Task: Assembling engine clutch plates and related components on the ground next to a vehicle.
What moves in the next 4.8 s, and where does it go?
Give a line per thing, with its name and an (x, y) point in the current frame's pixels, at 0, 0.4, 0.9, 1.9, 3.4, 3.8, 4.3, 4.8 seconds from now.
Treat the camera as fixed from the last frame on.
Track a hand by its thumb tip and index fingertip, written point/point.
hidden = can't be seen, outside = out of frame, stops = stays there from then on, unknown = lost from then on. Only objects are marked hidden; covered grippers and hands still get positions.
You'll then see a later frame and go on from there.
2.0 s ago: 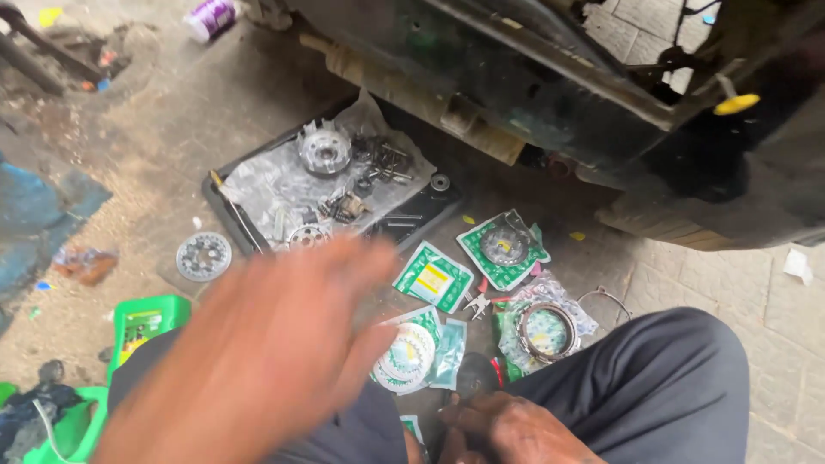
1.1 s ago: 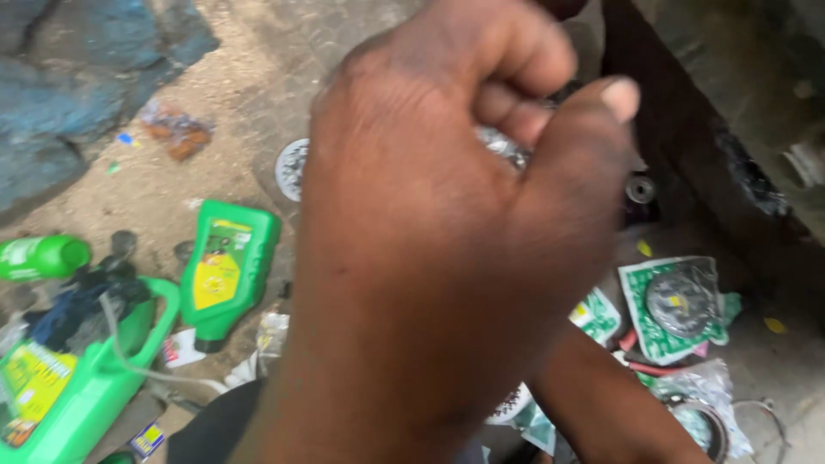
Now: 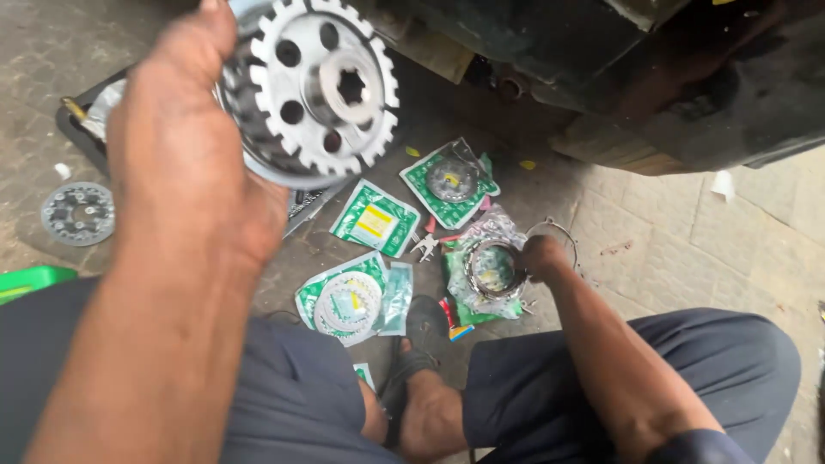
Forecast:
silver splined clutch hub: (313, 89) (347, 205) (370, 222) (369, 234) (310, 202) (308, 202) (335, 227) (358, 242)
brown tabbed friction plate: (494, 268) (493, 265) (524, 251) (526, 252) (288, 211) (279, 202) (306, 233) (340, 252)
toothed steel clutch plate: (347, 303) (347, 303) (347, 303) (347, 303) (347, 303) (358, 295) (382, 305) (421, 249)
left hand: (214, 7)/(252, 8) (270, 163)/(307, 150) (311, 196)/(342, 197) (306, 203)/(337, 200) (243, 211)/(267, 173) (231, 211)/(257, 180) (268, 208)/(294, 188) (293, 197)/(324, 201)
right hand: (521, 267)/(531, 270) (511, 250)/(522, 247) (544, 234)/(552, 240) (542, 235)/(541, 230) (417, 276)/(407, 276) (395, 291)/(398, 276) (418, 287)/(416, 270) (522, 155)/(502, 138)

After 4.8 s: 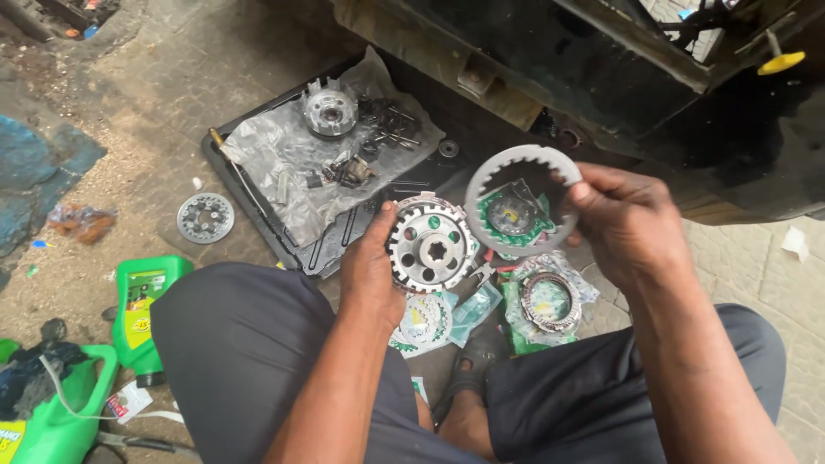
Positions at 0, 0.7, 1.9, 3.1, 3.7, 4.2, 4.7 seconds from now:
silver splined clutch hub: (429, 246) (449, 257) (401, 236) (427, 236) (447, 277) (471, 278) (472, 276)
toothed steel clutch plate: (525, 201) (455, 253) (411, 227) (429, 210) (461, 276) (463, 273) hidden
brown tabbed friction plate: (549, 300) (549, 300) (549, 300) (554, 289) (519, 298) (477, 285) (468, 279)
left hand: (385, 204)/(405, 212) (407, 210)/(431, 216) (364, 218)/(376, 209) (393, 214)/(410, 211) (418, 241)/(429, 243) (418, 224)/(445, 228) (438, 237)/(465, 233)
right hand: (573, 188)/(557, 173) (485, 238)/(473, 222) (591, 219)/(587, 212) (571, 276)/(569, 270) (581, 294)/(567, 283) (508, 339)/(502, 321) (511, 346)/(510, 336)

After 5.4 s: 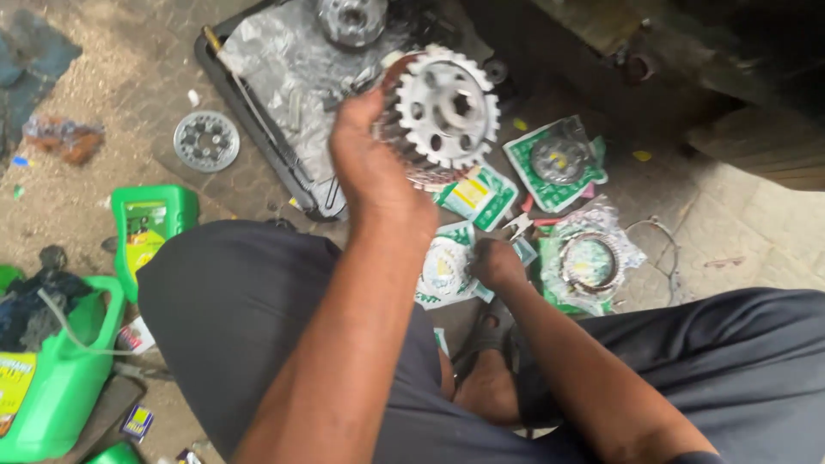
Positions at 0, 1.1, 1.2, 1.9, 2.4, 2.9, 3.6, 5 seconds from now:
silver splined clutch hub: (441, 111) (510, 124) (516, 131) (526, 171) (583, 170) (591, 224) (581, 234) (534, 183)
brown tabbed friction plate: (431, 119) (508, 121) (517, 127) (531, 155) (562, 150) (571, 209) hidden hidden
toothed steel clutch plate: (441, 266) (726, 410) outside (587, 436) (644, 344) (630, 232) (606, 240) (540, 185)
left hand: (374, 94)/(409, 70) (458, 63)/(489, 65) (466, 62)/(492, 69) (512, 117)/(518, 124) (590, 174)/(566, 177) (546, 169)/(574, 166) (537, 170)/(570, 170) (485, 143)/(516, 134)
right hand: (471, 269)/(477, 253) (683, 344)/(644, 346) (589, 456)/(550, 440) (618, 430)/(592, 413) (675, 373)/(664, 348) (660, 255)/(649, 202) (649, 234)/(634, 200) (606, 160)/(587, 155)

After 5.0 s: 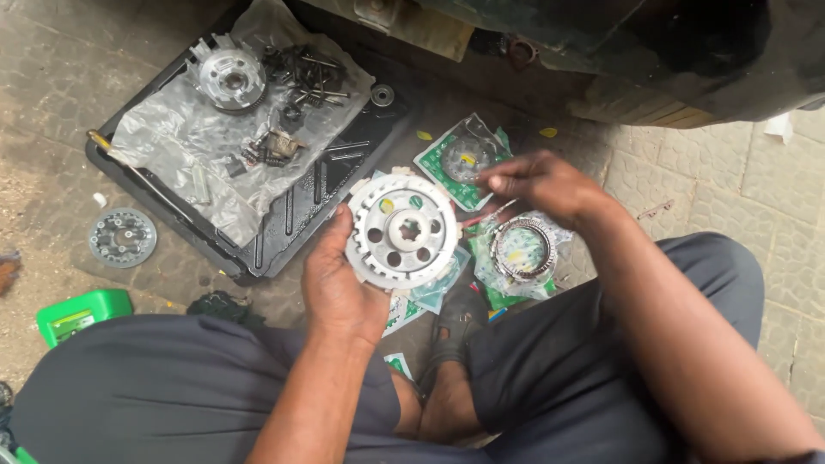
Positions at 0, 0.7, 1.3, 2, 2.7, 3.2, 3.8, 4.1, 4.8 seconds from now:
silver splined clutch hub: (404, 231) (400, 229) (417, 239) (353, 210) (373, 207) (395, 201) (397, 224) (400, 231) (403, 227)
brown tabbed friction plate: (522, 249) (543, 256) (422, 248) (321, 229) (343, 221) (368, 211) (379, 233) (374, 229) hidden
toothed steel clutch plate: hidden hidden hidden hidden (498, 267) (513, 341) (470, 243) (416, 228) (408, 222)
left hand: (342, 209)/(375, 190) (339, 212)/(367, 193) (344, 201)/(375, 193) (295, 220)/(314, 183) (317, 210)/(338, 187) (400, 250)/(399, 226) (318, 209)/(367, 178) (323, 210)/(374, 177) (311, 211)/(377, 179)
right hand: (490, 182)/(478, 179) (559, 231)/(554, 224) (482, 218)/(478, 202) (414, 283)/(423, 278) (509, 275)/(501, 267) (561, 375)/(543, 345) (517, 274)/(506, 256) (453, 263)/(449, 239) (451, 267)/(454, 254)

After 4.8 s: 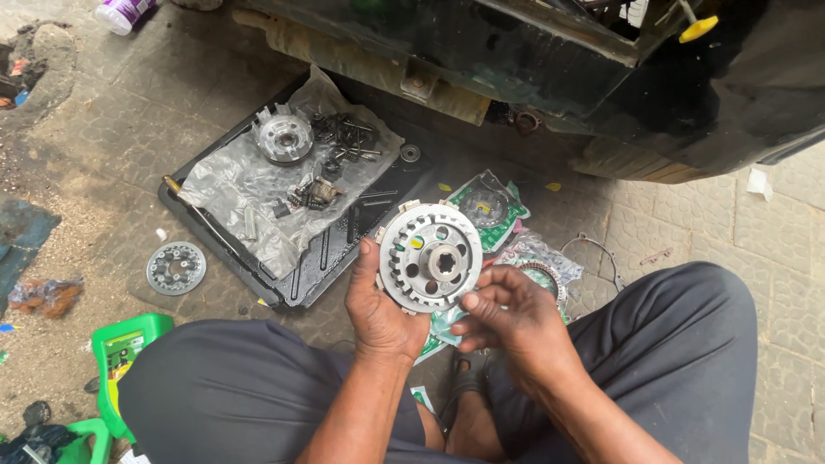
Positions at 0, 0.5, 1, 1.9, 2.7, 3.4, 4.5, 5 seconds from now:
silver splined clutch hub: (432, 258) (393, 264) (408, 253) (410, 261) (383, 239) (382, 245) (425, 270) (422, 267)
toothed steel clutch plate: (431, 258) (390, 269) (406, 257) (407, 264) hidden hidden hidden hidden
brown tabbed friction plate: (528, 295) (528, 295) (528, 288) (464, 241) (364, 253) (347, 256) (399, 279) hidden
toothed steel clutch plate: hidden (408, 327) (408, 327) (408, 327) (408, 327) (402, 331) (389, 309) (360, 297)
left hand: (358, 244)/(409, 219) (346, 252)/(369, 234) (362, 240)/(384, 222) (362, 255)/(383, 235) (342, 256)/(353, 222) (347, 273)/(351, 236) (366, 246)/(398, 228) (364, 245)/(397, 227)
right hand: (472, 294)/(473, 284) (537, 254)/(543, 255) (554, 282)/(546, 277) (530, 221)/(520, 206) (445, 313)/(442, 315) (437, 312)/(433, 316) (482, 286)/(478, 270) (465, 288)/(463, 276)

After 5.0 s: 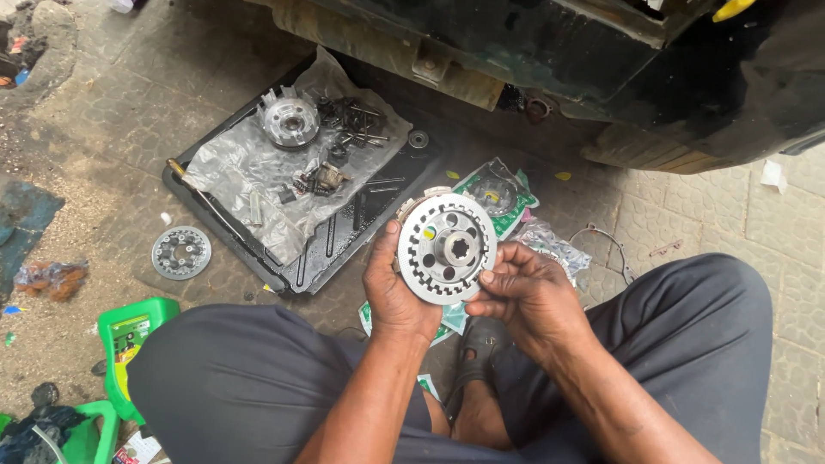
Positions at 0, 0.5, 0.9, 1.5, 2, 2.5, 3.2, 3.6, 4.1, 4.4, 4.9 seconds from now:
silver splined clutch hub: (446, 247) (450, 248) (428, 245) (411, 244) (418, 238) (436, 244) (385, 213) (370, 217) (395, 231) (415, 221) (442, 226)
toothed steel clutch plate: (447, 249) (451, 250) (426, 249) (407, 247) (416, 241) hidden hidden hidden hidden hidden hidden
brown tabbed friction plate: (543, 283) (543, 283) (543, 283) (533, 280) (525, 195) (425, 248) (348, 215) (337, 211) (365, 237) (374, 226) (443, 218)
toothed steel clutch plate: hidden hidden hidden hidden hidden hidden hidden (435, 317) (467, 311) (509, 326) (501, 319)
left hand: (388, 223)/(421, 206) (390, 222)/(424, 206) (379, 229)/(402, 213) (374, 232)/(390, 223) (377, 236)/(388, 224) (383, 219)/(413, 210) (334, 231)/(351, 197) (324, 232)/(339, 201) (336, 228)/(356, 205) (421, 241)/(421, 217) (456, 259)/(446, 232)
right hand: (488, 271)/(486, 259) (488, 272)/(486, 262) (549, 238)/(545, 235) (556, 272)/(553, 262) (567, 190)/(558, 189) (478, 227)/(481, 223) (456, 305)/(461, 300) (444, 313)/(446, 304) (478, 296)/(481, 292) (535, 301)/(520, 287) (535, 300)/(523, 290)

